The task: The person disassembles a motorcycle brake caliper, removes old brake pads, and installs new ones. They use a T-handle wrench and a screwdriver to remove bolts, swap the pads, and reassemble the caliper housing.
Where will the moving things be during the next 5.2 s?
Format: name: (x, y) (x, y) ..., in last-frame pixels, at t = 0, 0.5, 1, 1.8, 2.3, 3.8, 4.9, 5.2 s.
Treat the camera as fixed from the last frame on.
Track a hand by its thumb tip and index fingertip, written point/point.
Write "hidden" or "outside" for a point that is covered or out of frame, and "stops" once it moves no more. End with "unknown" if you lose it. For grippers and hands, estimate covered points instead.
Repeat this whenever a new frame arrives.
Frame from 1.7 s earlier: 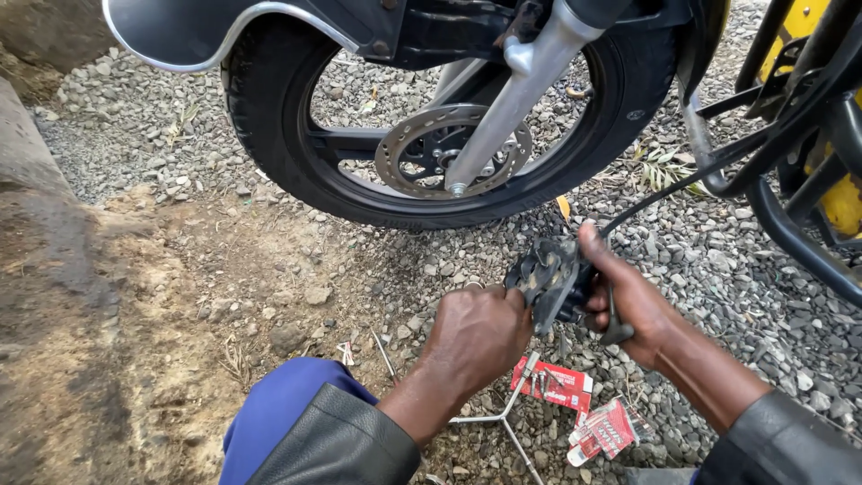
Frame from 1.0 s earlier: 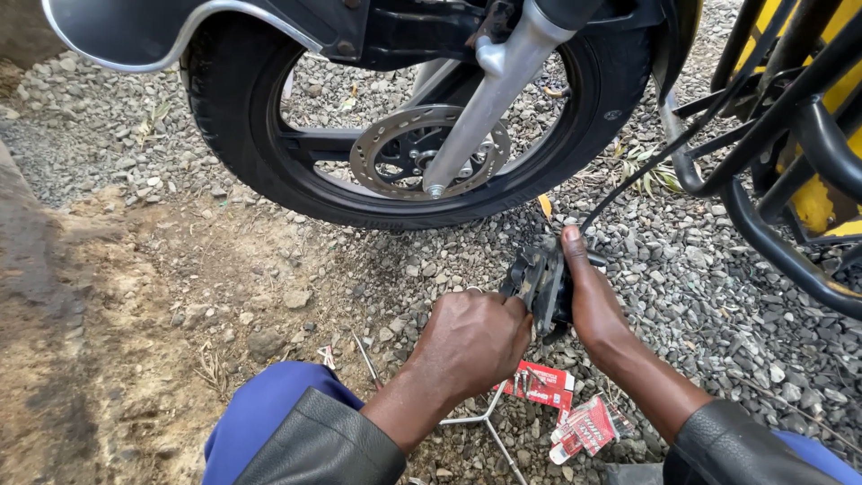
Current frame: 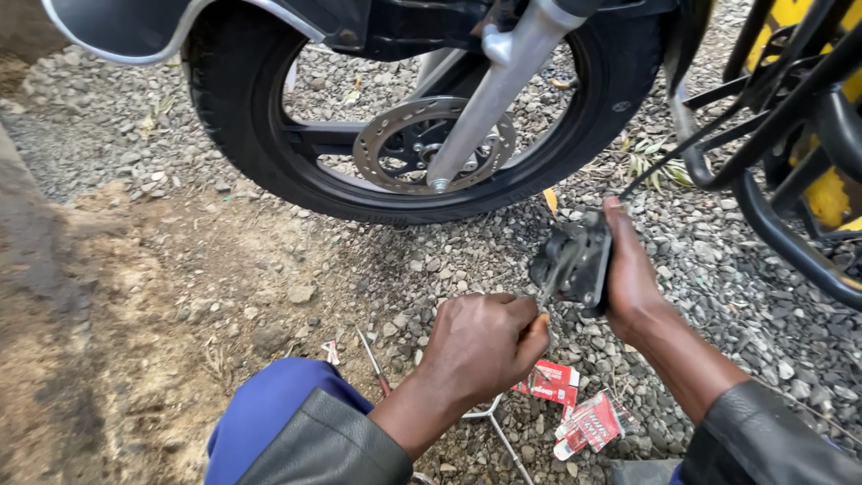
black brake caliper with hose: (575, 263) (599, 257) (600, 268) (601, 265) (585, 265) (590, 249) (600, 246) (601, 247)
worn grey brake pad: (555, 276) (512, 261) (552, 329) (543, 351) hidden hidden hidden hidden
worn grey brake pad: (574, 263) (591, 262) (587, 274) (593, 274) (579, 276) (591, 274) (542, 353) (537, 363)
left hand: (538, 316)/(523, 337) (512, 296)/(510, 339) (546, 356)/(543, 385) (540, 374)/(546, 399) (559, 326)/(548, 341) (560, 295)/(583, 322) (533, 370)/(548, 386) (527, 383)/(540, 398)
right hand: (619, 198)/(566, 232) (636, 174)/(593, 215) (631, 185)/(589, 231) (618, 191)/(596, 212) (620, 193)/(578, 222) (649, 195)/(616, 215) (646, 180)/(613, 198) (642, 182)/(615, 202)

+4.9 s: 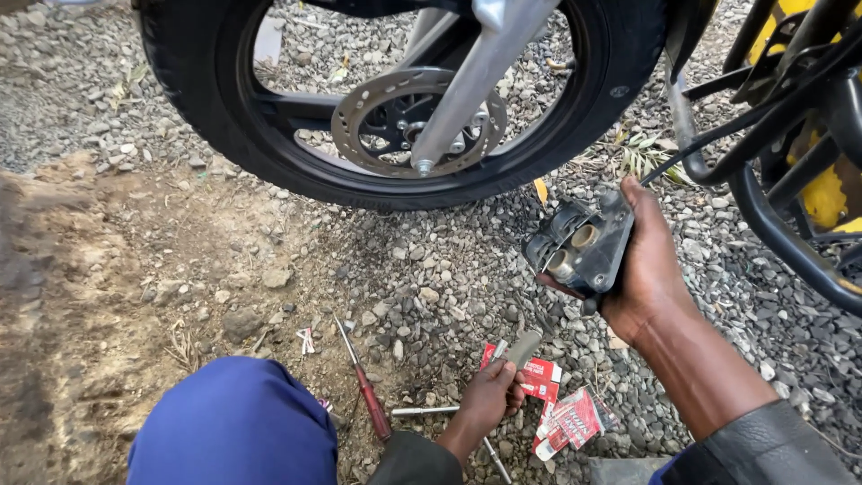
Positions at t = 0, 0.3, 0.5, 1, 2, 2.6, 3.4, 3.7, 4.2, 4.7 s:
worn grey brake pad: (520, 350) (515, 360) (512, 372) (509, 388) stops
left hand: (510, 366)/(524, 383) (504, 380)/(516, 395) (502, 384)/(499, 412) (532, 280)/(545, 276) (533, 270)/(537, 280) (540, 285)/(524, 292) (469, 292)/(462, 304) (527, 223)/(507, 219) (599, 230)/(572, 177) (573, 261)/(569, 188)
right hand: (632, 178)/(598, 195) (628, 180)/(600, 200) (626, 180)/(602, 205) (629, 173)/(596, 197) (640, 183)/(605, 197) (633, 187)/(585, 203) (638, 173)/(575, 205) (622, 183)/(571, 207) (667, 199)/(615, 171) (610, 228)/(577, 275)

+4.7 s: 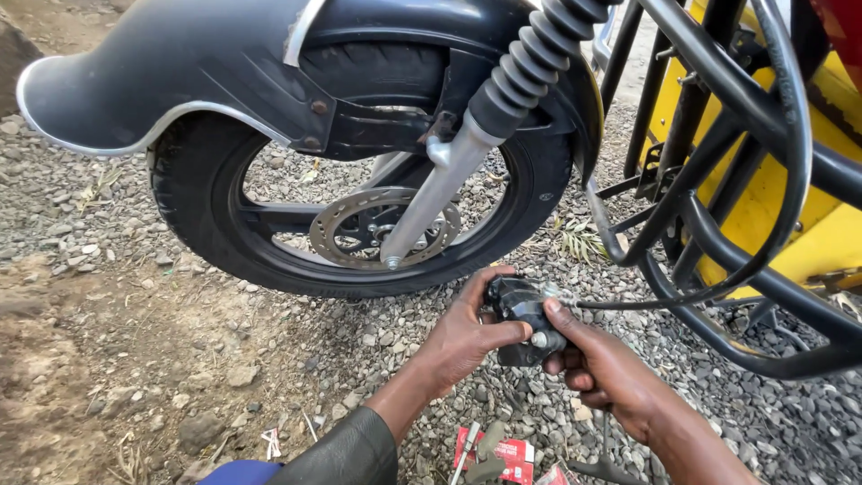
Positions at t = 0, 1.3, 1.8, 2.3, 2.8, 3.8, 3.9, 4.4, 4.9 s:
black brake caliper with hose: (525, 321) (501, 366) (508, 338) (514, 329) (522, 332) (516, 338) (516, 337) (493, 334) (490, 332)
Y-shaped metal socket wrench: (462, 461) (462, 461) (462, 461) (462, 461) outside (543, 444) (516, 424) (527, 435) outside
left hand: (525, 331)/(515, 271) (500, 330)/(502, 348) (521, 361)/(487, 318) (508, 346)/(503, 293) (480, 353)/(530, 296) (481, 337)/(526, 304) (479, 336)/(526, 303) (460, 334)/(503, 303) (482, 330)/(507, 304)
right hand: (550, 302)/(531, 343) (513, 316)/(537, 344) (511, 315)/(524, 351) (544, 346)/(520, 394) outside (606, 420)/(617, 380) (554, 400)/(553, 366) (548, 417)/(559, 375) (510, 439)/outside

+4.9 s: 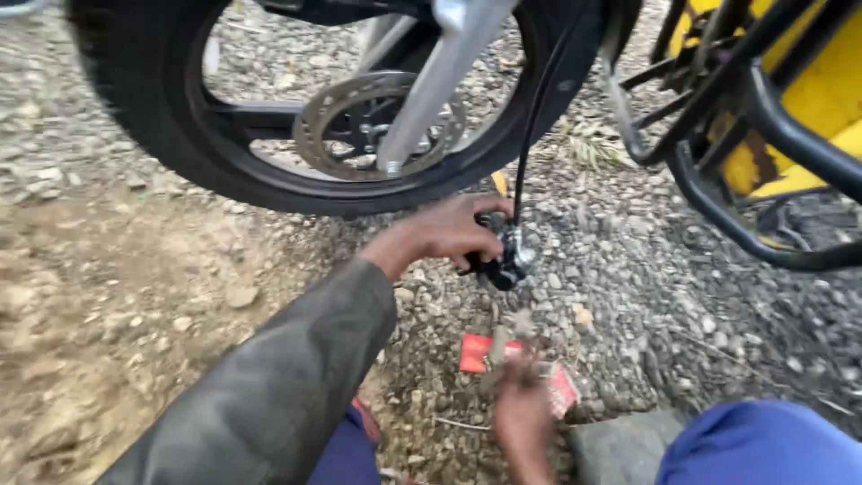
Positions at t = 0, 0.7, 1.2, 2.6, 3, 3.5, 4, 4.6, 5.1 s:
black brake caliper with hose: (500, 252) (540, 305) (607, 271) (617, 252) (612, 262) (617, 265) (620, 272) (611, 272) (587, 251)
Y-shaped metal socket wrench: (519, 438) (471, 437) stops
left hand: (491, 251)/(517, 221) (600, 252)/(524, 278) (565, 224)/(581, 215) (540, 297)/(575, 293) (551, 300)/(614, 273) (556, 304)/(570, 325) (537, 268)/(579, 279) (528, 262)/(562, 277) (545, 326)/(578, 231)
right hand: (515, 356)/(495, 397) (521, 278)/(575, 236) (648, 194)/(564, 207) (657, 163)/(587, 188) (645, 182)/(583, 204) (651, 183)/(588, 208) (646, 184)/(584, 212) (637, 189)/(576, 216) (633, 183)/(584, 191)

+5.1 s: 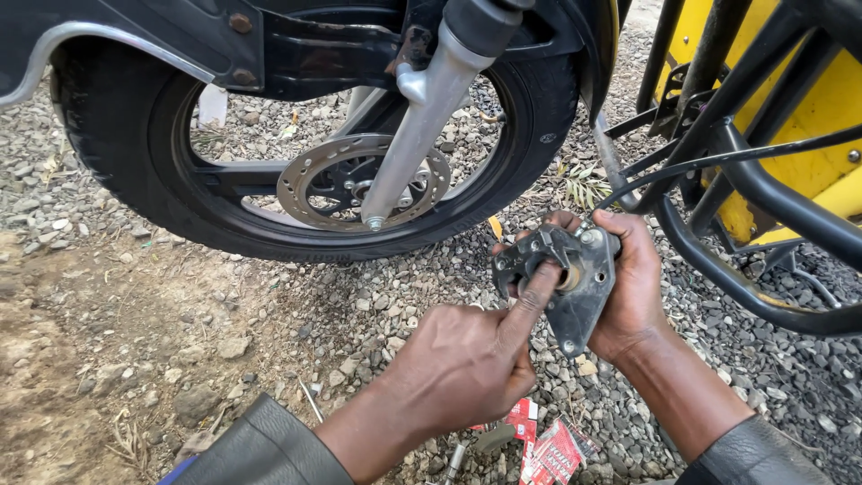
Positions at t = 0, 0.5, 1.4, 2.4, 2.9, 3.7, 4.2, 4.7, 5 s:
black brake caliper with hose: (560, 279) (557, 278) (547, 272) (545, 293) (553, 289) (536, 280) (504, 271) (475, 263) (466, 262)
left hand: (523, 353)/(549, 260) (559, 354)/(546, 306) (553, 362)/(544, 276) (532, 319)/(511, 222) (525, 312)/(514, 218) (548, 371)/(515, 211) (520, 329)/(489, 213) (480, 275)/(460, 199) (508, 275)/(431, 211)
right hand: (598, 214)/(555, 223) (600, 220)/(550, 227) (594, 219)/(548, 224) (577, 223)/(525, 240) (588, 216)/(538, 226) (573, 216)/(527, 227) (548, 229)/(496, 209) (478, 301)/(485, 223) (481, 303)/(474, 231)

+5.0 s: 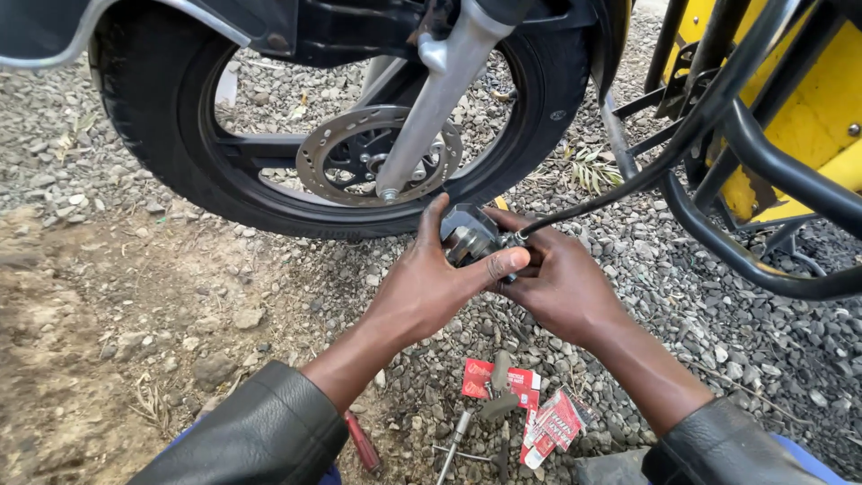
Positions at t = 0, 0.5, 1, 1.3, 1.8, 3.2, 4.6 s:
Y-shaped metal socket wrench: (451, 455) (451, 455) (451, 455) (451, 455) (451, 455) (451, 455) (669, 272)
left hand: (520, 253)/(440, 191) (512, 263)/(470, 220) (517, 272)/(455, 209) (497, 231)/(441, 189) (505, 276)/(456, 211) (481, 267)/(448, 223) (515, 276)/(478, 220)
right hand: (489, 284)/(484, 212) (480, 304)/(496, 226) (476, 281)/(499, 231) (466, 291)/(504, 230) (478, 299)/(489, 227) (494, 229)/(489, 229) (671, 234)/(637, 267)

